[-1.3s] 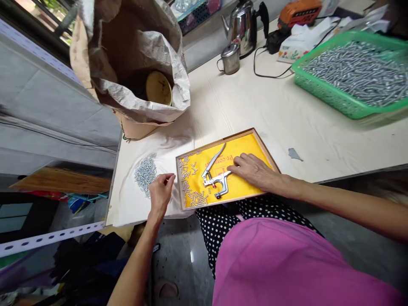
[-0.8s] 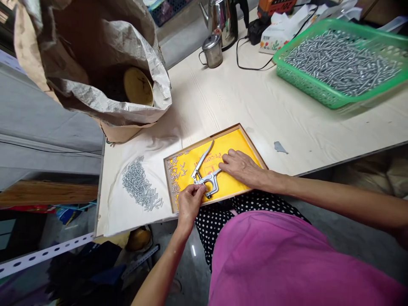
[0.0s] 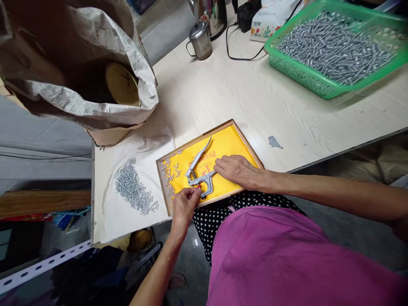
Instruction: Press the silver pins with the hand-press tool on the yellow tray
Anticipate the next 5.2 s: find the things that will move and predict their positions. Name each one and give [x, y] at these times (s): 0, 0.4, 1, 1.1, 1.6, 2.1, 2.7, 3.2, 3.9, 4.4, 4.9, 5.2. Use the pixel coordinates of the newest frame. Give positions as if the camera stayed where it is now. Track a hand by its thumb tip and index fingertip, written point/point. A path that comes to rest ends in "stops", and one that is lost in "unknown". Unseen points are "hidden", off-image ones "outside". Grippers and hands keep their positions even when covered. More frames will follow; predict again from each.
silver hand-press pliers: [202, 175] [203, 175] [205, 176] [204, 176] [209, 177] [211, 176] [211, 177] [212, 178] [213, 169] [206, 167] [198, 163] [205, 158]
left hand: [202, 188]/[200, 196] [205, 189]/[201, 197] [205, 191]/[203, 198] [205, 192]/[204, 197] [207, 192]/[206, 197] [206, 190]/[205, 197] [207, 190]/[206, 197] [205, 191]/[205, 197] [214, 174]/[210, 162] [211, 170]/[201, 154] [176, 175]/[178, 176] [189, 188]/[192, 188]
right hand: [220, 169]/[220, 173] [222, 170]/[219, 174] [205, 149]/[205, 151] [205, 149]/[205, 150] [220, 147]/[218, 152] [222, 152]/[220, 153] [222, 163]/[219, 154] [223, 180]/[220, 159] [221, 163]/[218, 163] [213, 165]/[209, 161] [215, 158]/[216, 161] [224, 158]/[226, 159]

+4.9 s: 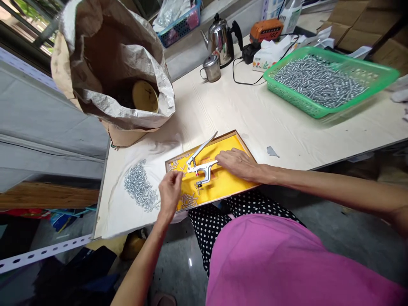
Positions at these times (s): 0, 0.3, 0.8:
silver hand-press pliers: [203, 165] [210, 161] [213, 172]
left hand: [183, 174]/[184, 176] [193, 188]/[195, 188] [153, 192]/[157, 193]
right hand: [218, 161]/[219, 164] [227, 161]/[228, 163] [227, 171]/[230, 174]

